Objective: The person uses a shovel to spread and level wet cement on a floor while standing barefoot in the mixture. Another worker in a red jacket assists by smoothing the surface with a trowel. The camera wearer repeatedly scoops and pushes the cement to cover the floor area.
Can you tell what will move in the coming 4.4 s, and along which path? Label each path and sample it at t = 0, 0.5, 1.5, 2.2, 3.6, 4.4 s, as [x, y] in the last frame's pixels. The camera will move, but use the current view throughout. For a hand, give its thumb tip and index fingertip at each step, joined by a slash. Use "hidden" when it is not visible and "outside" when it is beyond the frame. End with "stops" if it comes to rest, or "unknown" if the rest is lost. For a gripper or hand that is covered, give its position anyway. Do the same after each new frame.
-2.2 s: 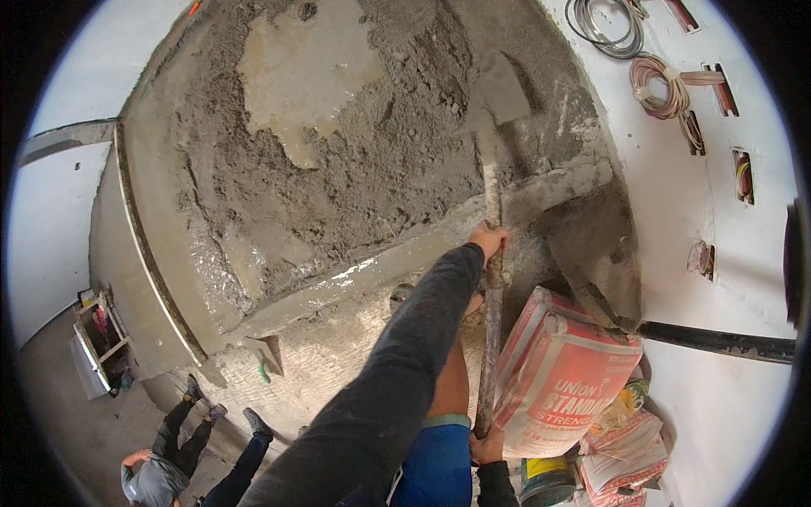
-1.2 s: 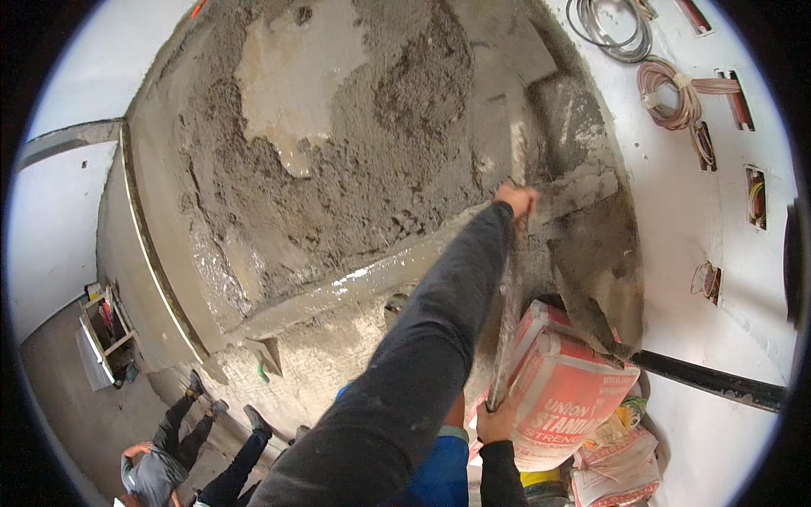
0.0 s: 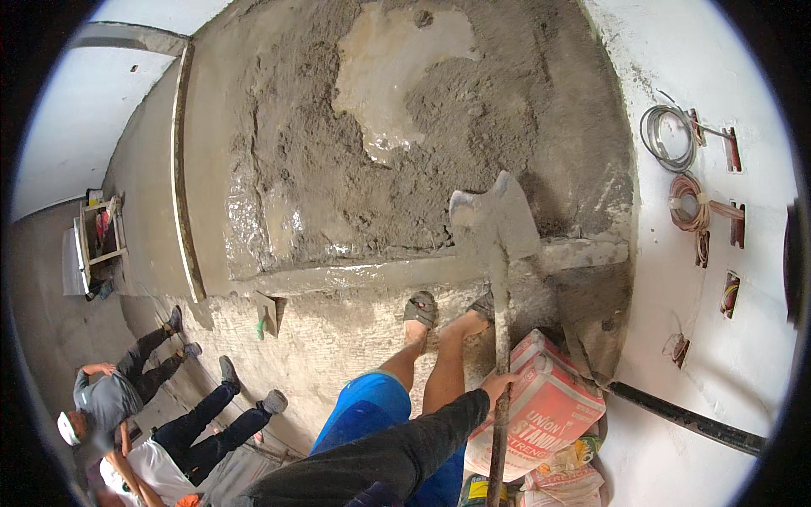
wooden-handled shovel: [502, 336] [467, 291] [420, 356] [364, 314] [333, 198] [290, 159]
left hand: [517, 370]/[513, 383] [489, 314]/[488, 324] [435, 365]/[437, 373] [384, 311]/[388, 321] [339, 200]/[342, 208] [302, 151]/[303, 160]
right hand: outside/[491, 504] [482, 497]/[492, 493] outside [441, 496]/[450, 491] [475, 310]/[487, 313] [363, 283]/[377, 292]

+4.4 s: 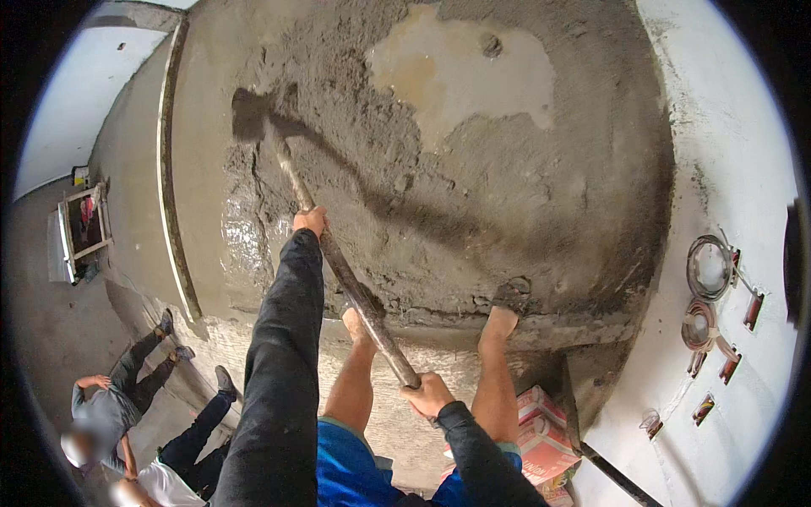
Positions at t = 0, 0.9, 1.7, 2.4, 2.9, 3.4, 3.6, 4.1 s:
wooden-handled shovel: [317, 228] [361, 186] [363, 276] [459, 295] [514, 395] [529, 350] [535, 345] [512, 367]
left hand: [326, 205]/[327, 217] [369, 154]/[361, 165] [378, 267]/[375, 273] [474, 307]/[455, 301] [536, 432]/[534, 437] [550, 379]/[547, 387] [551, 385]/[543, 395] [524, 392]/[522, 400]
right hand: [408, 389]/[420, 395] [398, 389]/[406, 398] [502, 455]/[511, 443] [531, 485]/[535, 488] outside outside outside outside

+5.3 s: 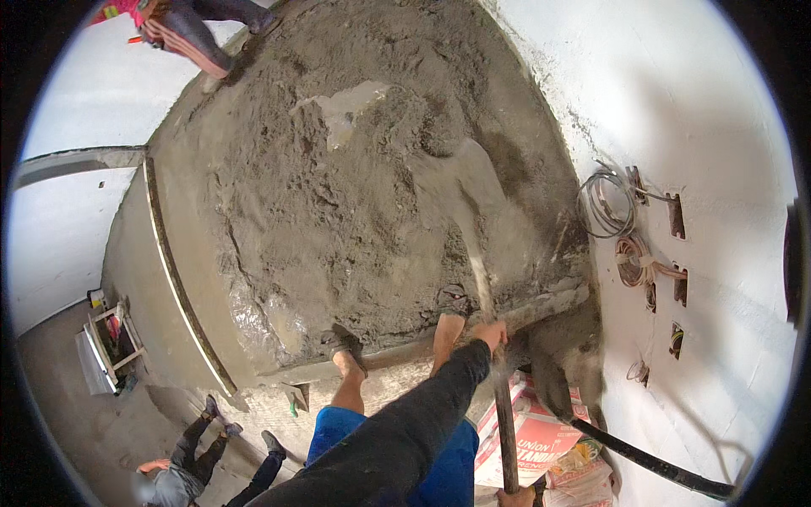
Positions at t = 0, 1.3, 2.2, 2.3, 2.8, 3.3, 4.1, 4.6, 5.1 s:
wooden-handled shovel: [488, 311] [488, 170] [431, 155] [415, 148] [373, 207] [350, 263] [307, 404] [314, 453] outside
left hand: [504, 325]/[502, 337] [492, 171]/[491, 168] [447, 144]/[443, 145] [435, 148]/[432, 146] [386, 198]/[378, 200] [376, 305]/[377, 300] [344, 417]/[343, 417] [345, 446]/[351, 456] [224, 393]/[231, 389]
right hand: [499, 491]/[508, 490] [500, 326]/[515, 325] [475, 314]/[482, 313] [468, 303]/[474, 303] [446, 356]/[461, 348] [443, 451]/[461, 444] outside outside outside

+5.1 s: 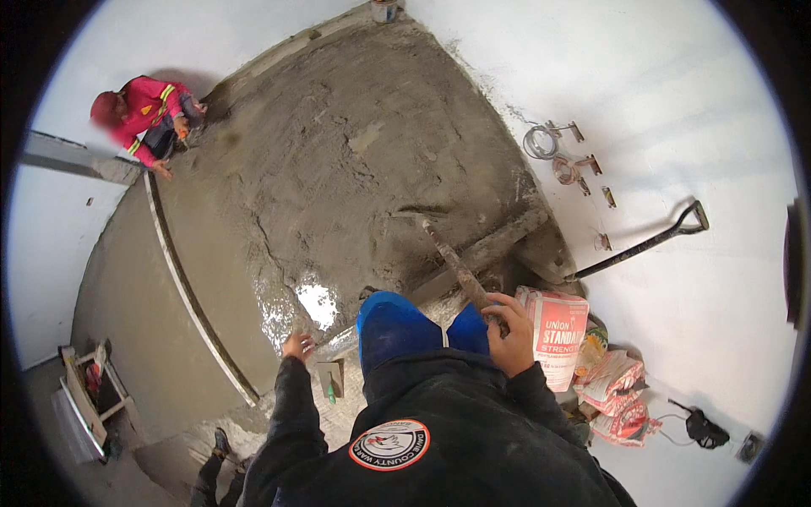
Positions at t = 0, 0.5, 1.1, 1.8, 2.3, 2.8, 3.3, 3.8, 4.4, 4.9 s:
wooden-handled shovel: [459, 269] [550, 234] [525, 235] [504, 240] [524, 261] [508, 259] [472, 246] [452, 216] [533, 274] [491, 210]
left hand: [297, 330]/[301, 330] [395, 359]/[392, 358] [497, 235]/[505, 240] [491, 235]/[494, 240] [527, 250]/[528, 254] [505, 247]/[507, 250] [466, 236]/[469, 239] [437, 199]/[434, 206] [513, 252]/[514, 258] [489, 203]/[490, 207]
right hand: [499, 322]/[491, 314] [604, 282]/[600, 282] [613, 303]/[609, 300] [600, 304]/[605, 296] [603, 369]/[610, 368] [589, 344]/[595, 346] [548, 342]/[554, 343] [540, 316]/[542, 314] [589, 388]/[595, 389] [566, 299]/[571, 300]

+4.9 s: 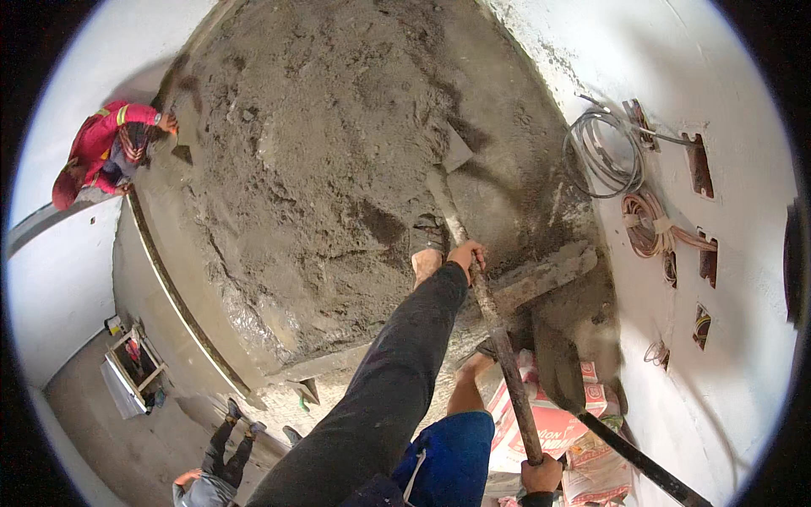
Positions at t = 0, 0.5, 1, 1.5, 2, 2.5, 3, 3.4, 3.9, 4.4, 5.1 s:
wooden-handled shovel: [473, 269] [413, 273] [489, 301] [516, 288] [459, 198] [464, 228] [538, 250] [473, 110] [394, 126] [547, 179] [456, 22]
left hand: [481, 245]/[480, 254] [403, 247]/[405, 250] [505, 293]/[502, 297] [527, 276]/[523, 284] [465, 176]/[461, 181] [481, 211]/[476, 217] [549, 235]/[546, 244] [476, 96]/[471, 100] [398, 93]/[395, 103] [553, 168]/[553, 179] [454, 14]/[453, 19]
right hand: [530, 464]/[538, 465] [506, 474]/[518, 472] [489, 490]/[497, 490] [517, 489]/[530, 484] [533, 442]/[544, 441] [516, 456]/[527, 453] [543, 466]/[550, 466] [554, 341]/[566, 343] [551, 394]/[565, 389] [580, 435]/[585, 430] [627, 209]/[636, 212]

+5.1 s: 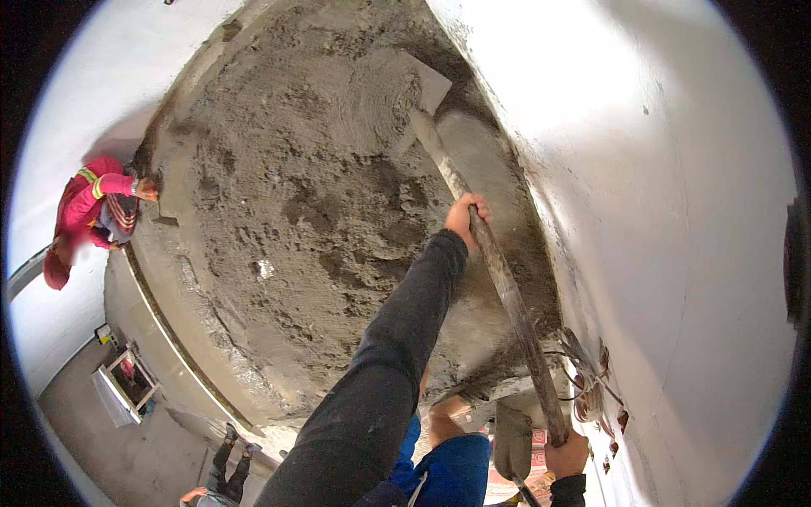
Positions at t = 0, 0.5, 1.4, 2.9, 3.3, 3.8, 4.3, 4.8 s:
wooden-handled shovel: [476, 222] [444, 260] [427, 175] [405, 171] [352, 213] [432, 111] [362, 138] [317, 239]
left hand: [477, 195]/[474, 204] [459, 260]/[455, 263] [417, 140]/[413, 147] [407, 148]/[393, 152] [366, 206]/[355, 199] [442, 83]/[426, 82] [359, 110]/[347, 115] [311, 222]/[309, 220]
right hand: [551, 441]/[559, 438] [489, 478]/[500, 474] [541, 384]/[553, 375] [487, 363]/[493, 359] [489, 400]/[500, 395] [440, 300]/[446, 305] [465, 300]/[470, 297] [503, 379]/[517, 366]

